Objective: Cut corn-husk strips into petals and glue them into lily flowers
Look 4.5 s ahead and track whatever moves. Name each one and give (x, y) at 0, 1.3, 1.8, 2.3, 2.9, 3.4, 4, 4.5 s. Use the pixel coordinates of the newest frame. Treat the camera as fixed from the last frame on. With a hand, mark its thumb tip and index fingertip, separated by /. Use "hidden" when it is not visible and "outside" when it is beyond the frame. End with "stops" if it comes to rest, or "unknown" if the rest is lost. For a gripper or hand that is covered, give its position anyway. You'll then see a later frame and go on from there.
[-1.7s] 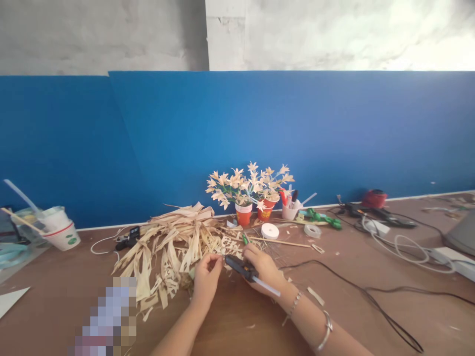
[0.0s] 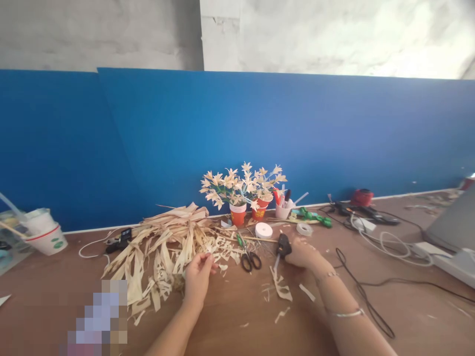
right hand: (290, 256)/(292, 247) (231, 262)/(223, 262) (226, 254)/(218, 254) (225, 258)/(220, 260) (224, 259)/(221, 261) (224, 259)/(221, 261) (226, 255)/(223, 252) (224, 251)/(228, 261)

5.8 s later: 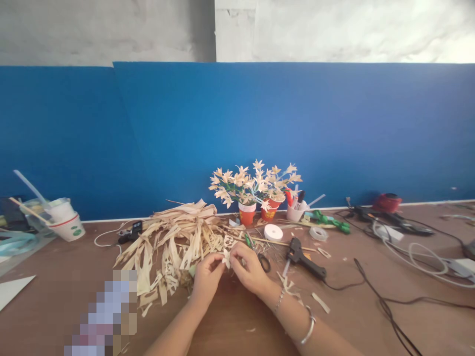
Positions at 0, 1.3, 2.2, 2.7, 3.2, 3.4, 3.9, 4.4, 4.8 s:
small corn-husk lily flower: (226, 258) (226, 259) (230, 263) (237, 272) (237, 272) (231, 262) stops
left hand: (226, 263)/(226, 262) (226, 263)/(231, 265) (236, 266)/(232, 269) (241, 274)/(236, 274) (242, 274)/(236, 274) (235, 264)/(231, 266) stops
right hand: (232, 257)/(233, 266) (231, 260)/(232, 266) (229, 259)/(229, 260) (236, 267)/(236, 268) (234, 265)/(232, 266) (235, 252)/(233, 254) (230, 261)/(232, 260) (229, 261)/(231, 259) (229, 258)/(230, 255)

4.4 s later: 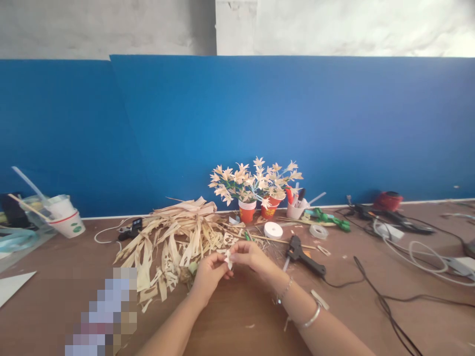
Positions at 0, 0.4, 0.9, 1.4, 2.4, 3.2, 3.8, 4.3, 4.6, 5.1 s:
left hand: (234, 263)/(229, 265) (232, 261)/(228, 264) (233, 262)/(228, 266) (229, 261)/(226, 264) (231, 257)/(225, 255) (232, 258)/(227, 259) (229, 259)/(227, 262) (227, 258)/(223, 255) (223, 259)/(225, 262) (224, 258)/(224, 262)

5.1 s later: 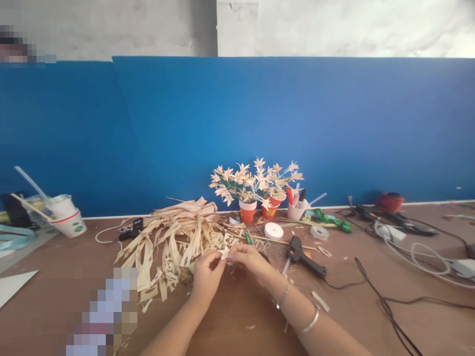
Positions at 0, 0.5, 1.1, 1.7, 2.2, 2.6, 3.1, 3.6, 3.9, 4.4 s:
black hot glue gun: (301, 255) (301, 255) (301, 255) (301, 255) (301, 255) (301, 255) (301, 255) (301, 255) (301, 255) (298, 242)
right hand: (227, 256)/(230, 261) (229, 256)/(231, 260) (230, 256)/(232, 259) (230, 254)/(233, 253) (231, 256)/(227, 256) (230, 258)/(226, 256) (232, 251)/(234, 260) (240, 239)/(241, 249) (292, 244)/(289, 243) (303, 252)/(305, 246)

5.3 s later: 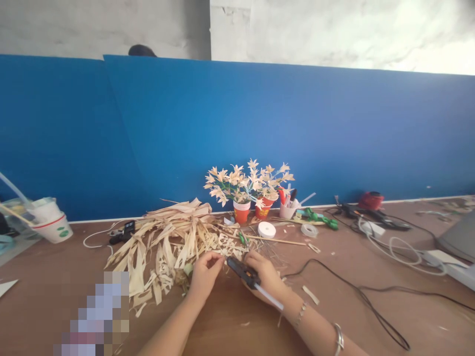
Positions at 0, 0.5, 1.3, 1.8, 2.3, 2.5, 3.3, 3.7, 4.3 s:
black hot glue gun: (242, 271) (242, 271) (274, 247) (287, 247) (291, 252) stops
right hand: (248, 279)/(246, 278) (248, 278)/(245, 277) (279, 259)/(277, 249) (285, 250)/(282, 245) (229, 260)/(228, 263) (229, 262)/(227, 259) (228, 251)/(223, 251) (227, 252)/(223, 255) (227, 253)/(224, 255)

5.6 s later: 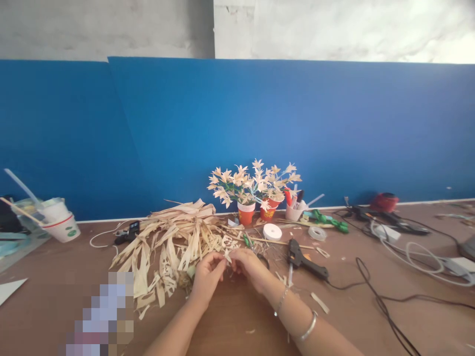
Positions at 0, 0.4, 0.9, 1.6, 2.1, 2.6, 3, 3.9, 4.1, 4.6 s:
left hand: (228, 260)/(224, 263) (225, 263)/(223, 257) (226, 263)/(225, 261) (227, 264)/(226, 262) (234, 268)/(230, 270) (233, 267)/(231, 270) (231, 264)/(229, 267) (230, 262)/(227, 265) (228, 262)/(226, 264) (224, 256)/(220, 261)
right hand: (230, 255)/(234, 266) (229, 258)/(230, 265) (228, 258)/(232, 262) (230, 252)/(231, 252) (228, 262)/(228, 263) (227, 259)/(229, 261) (233, 248)/(234, 251) (230, 252)/(229, 254) (250, 247)/(250, 252) (262, 260)/(256, 253)

